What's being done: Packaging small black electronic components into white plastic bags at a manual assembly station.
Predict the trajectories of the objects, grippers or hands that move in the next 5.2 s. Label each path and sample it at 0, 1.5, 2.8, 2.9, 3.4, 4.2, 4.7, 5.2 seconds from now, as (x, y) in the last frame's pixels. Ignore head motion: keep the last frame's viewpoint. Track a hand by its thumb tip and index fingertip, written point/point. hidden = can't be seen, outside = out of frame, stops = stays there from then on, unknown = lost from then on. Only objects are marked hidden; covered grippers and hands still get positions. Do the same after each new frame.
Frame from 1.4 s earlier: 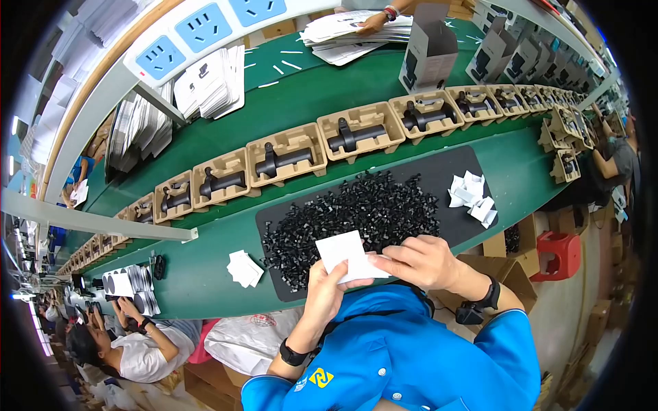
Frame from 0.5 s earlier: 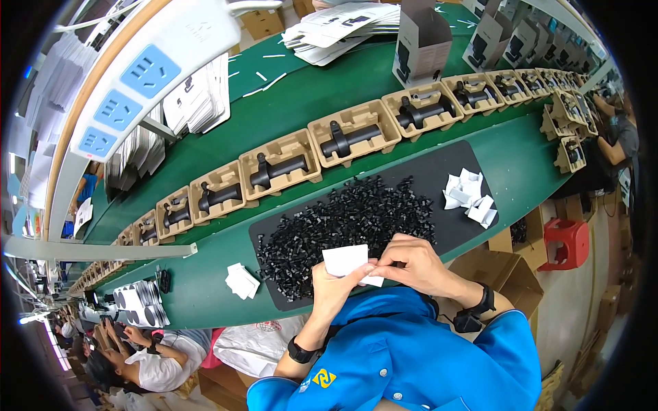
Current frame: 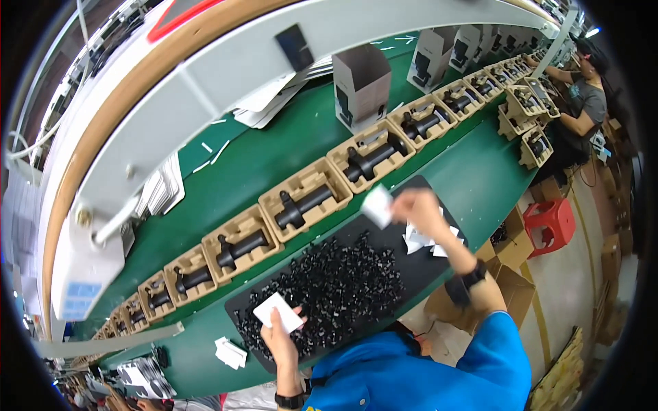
stack of small white bags: (278, 312) (292, 341) (259, 376) (257, 377) (263, 374) (257, 394) (241, 396) (232, 390)
small black clip: hidden hidden (303, 305) (303, 305) (271, 350) hidden hidden hidden
left hand: (272, 309)/(285, 305) (306, 345)/(310, 331) (275, 386)/(267, 368) (273, 387)/(265, 369) (279, 388)/(274, 365) (271, 402)/(266, 381) (261, 401)/(236, 379) (250, 399)/(233, 369)
right hand: (392, 211)/(395, 214) (311, 356)/(285, 343) (301, 303)/(309, 299) (300, 306)/(307, 303) (276, 352)/(277, 349) (289, 407)/(265, 398) (277, 407)/(274, 403) (257, 400)/(240, 394)

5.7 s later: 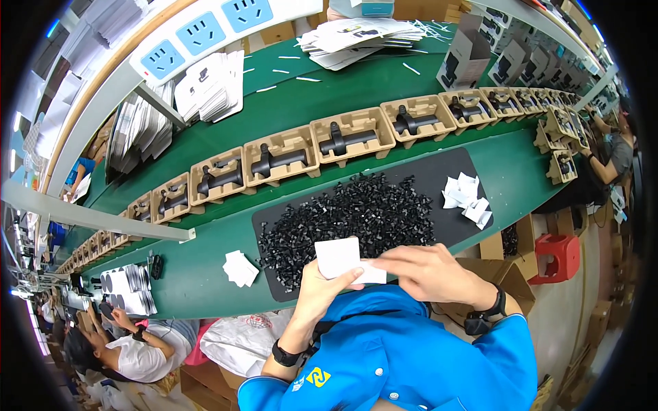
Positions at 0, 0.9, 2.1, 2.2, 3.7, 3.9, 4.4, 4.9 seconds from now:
stack of small white bags: (337, 257) (356, 258) (321, 263) (319, 263) (284, 287) (280, 280) (276, 277) (280, 286)
small black clip: hidden hidden hidden hidden hidden (317, 225) (293, 254) (279, 286)
left hand: (358, 272)/(353, 250) (354, 258)/(356, 258) (325, 263)/(340, 257) (323, 263)/(339, 259) (301, 301)/(297, 278) (298, 295)/(294, 271) (297, 295)/(295, 271) (298, 301)/(299, 260)
right hand: (398, 274)/(378, 262) (387, 263)/(387, 261) (335, 280)/(319, 254) (334, 280)/(317, 255) (334, 237)/(333, 231) (325, 231)/(319, 223) (300, 253)/(297, 248) (299, 297)/(290, 288)

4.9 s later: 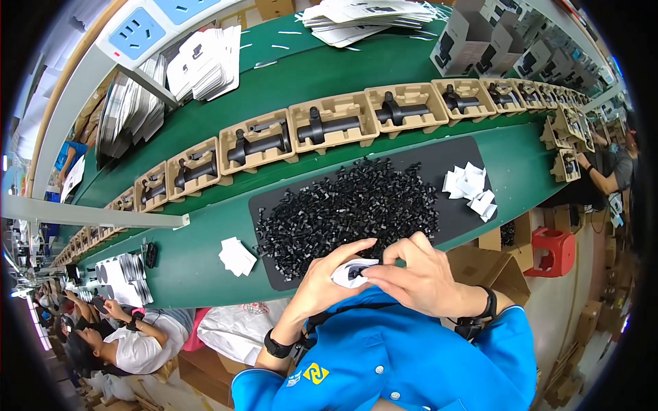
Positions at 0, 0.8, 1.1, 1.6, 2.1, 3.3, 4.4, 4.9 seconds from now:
stack of small white bags: (352, 271) (330, 275) (319, 273) (307, 272) (310, 286) (259, 284) (251, 268) (188, 271)
small white bag: hidden hidden hidden hidden hidden (281, 287) (274, 286) (297, 273)
small black clip: (356, 272) (334, 274) (325, 274) (310, 278) hidden hidden hidden hidden
left hand: (368, 287)/(370, 240) (347, 289)/(350, 243) (337, 288)/(337, 242) (328, 283)/(321, 238) (323, 294)/(330, 255) (288, 291)/(267, 246) (266, 285)/(269, 267) (188, 272)/(185, 269)
right hand: (378, 283)/(372, 273) (362, 284)/(350, 270) (352, 294)/(340, 284) (332, 293)/(327, 278) (334, 301)/(311, 290) (295, 299)/(285, 275) (276, 290)/(279, 285) (274, 273)/(272, 265)

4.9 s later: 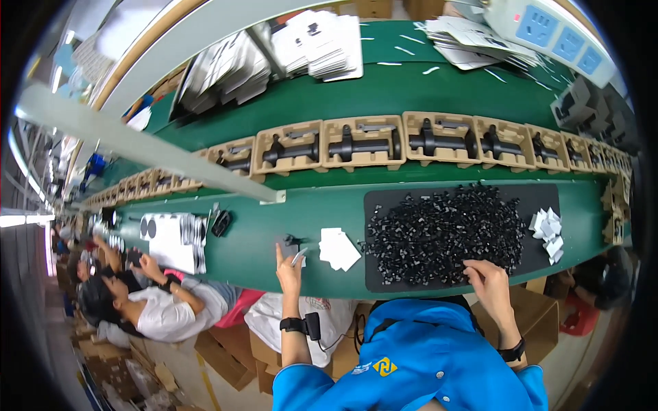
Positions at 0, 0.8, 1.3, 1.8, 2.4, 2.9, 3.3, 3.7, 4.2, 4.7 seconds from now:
stack of small white bags: (299, 256) (512, 243) (537, 236) (534, 229) (564, 202) (536, 209) (517, 225) (524, 229) (533, 254) (464, 288)
small white bag: (503, 269) (525, 253) (543, 249) (542, 242) (572, 216) (590, 158) (577, 158) hidden hidden hidden
black stand with round base: (291, 245) (527, 233) (591, 149) (579, 149) (581, 150) (581, 150) (581, 150) hidden hidden hidden
left hand: (301, 257)/(295, 253) (522, 245)/(519, 230) (546, 240)/(536, 236) (543, 233)/(534, 231) (571, 205)/(563, 205) (540, 199)/(532, 209) (520, 213)/(512, 224) (528, 220)/(522, 224) (538, 258)/(535, 250) (477, 296)/(482, 287)
right hand: (471, 270)/(469, 262) (522, 249)/(532, 230) (593, 160)/(599, 150) (580, 158)/(584, 154) (578, 219)/(573, 218) (589, 166)/(591, 169) (579, 160)/(579, 163) (580, 163)/(584, 160) (533, 275)/(546, 230) (481, 293)/(479, 285)

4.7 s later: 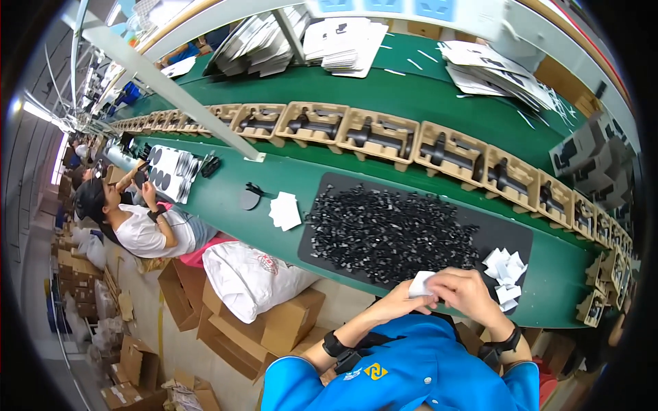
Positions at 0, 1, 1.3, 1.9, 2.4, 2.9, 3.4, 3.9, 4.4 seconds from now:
stack of small white bags: (422, 285) (254, 189) (273, 198) (519, 268) (484, 278) (444, 264) (419, 285) (392, 277) (385, 265)
black stand with round base: (251, 196) (244, 191) (292, 180) (557, 234) (562, 202) (567, 211) hidden hidden hidden
left hand: (432, 299)/(439, 293) (260, 193)/(254, 189) (293, 195)/(288, 189) (526, 280)/(527, 269) (494, 287)/(490, 277) (460, 279)/(452, 262) (432, 300)/(435, 277) (406, 293)/(411, 269) (401, 283)/(405, 259)
right hand: (434, 293)/(434, 285) (441, 280)/(441, 274) (403, 269)/(415, 238) (562, 248)/(568, 241) (567, 208)/(570, 204) (562, 223)/(567, 216) (439, 265)/(445, 262) (427, 250)/(436, 253) (430, 255)/(435, 249)

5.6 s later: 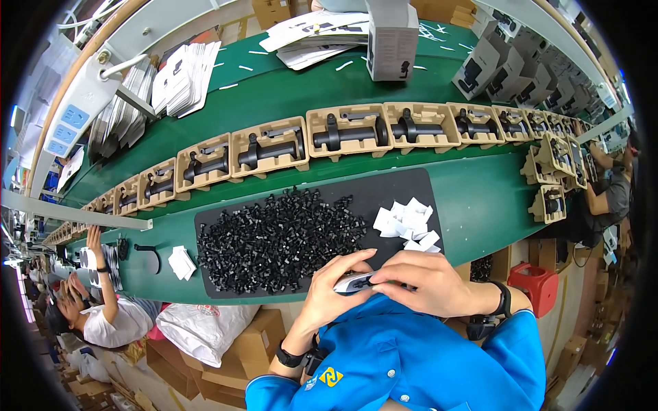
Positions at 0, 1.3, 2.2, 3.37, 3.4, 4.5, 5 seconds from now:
stack of small white bags: (352, 283) (370, 253) (416, 225) (327, 211) (326, 213) (323, 274) (278, 308)
small white bag: hidden (404, 273) (435, 243) (488, 126) (488, 125) hidden hidden
left hand: (370, 292)/(372, 250) (379, 262)/(376, 231) (432, 236)/(420, 206) (322, 201)/(325, 207) (323, 205)/(323, 208) (333, 283)/(345, 279) (290, 323)/(292, 305)
right hand: (382, 289)/(375, 278) (418, 268)/(407, 263) (438, 244)/(442, 243) (490, 129)/(489, 131) (490, 129)/(489, 131) (332, 294)/(326, 269) (283, 320)/(283, 315)

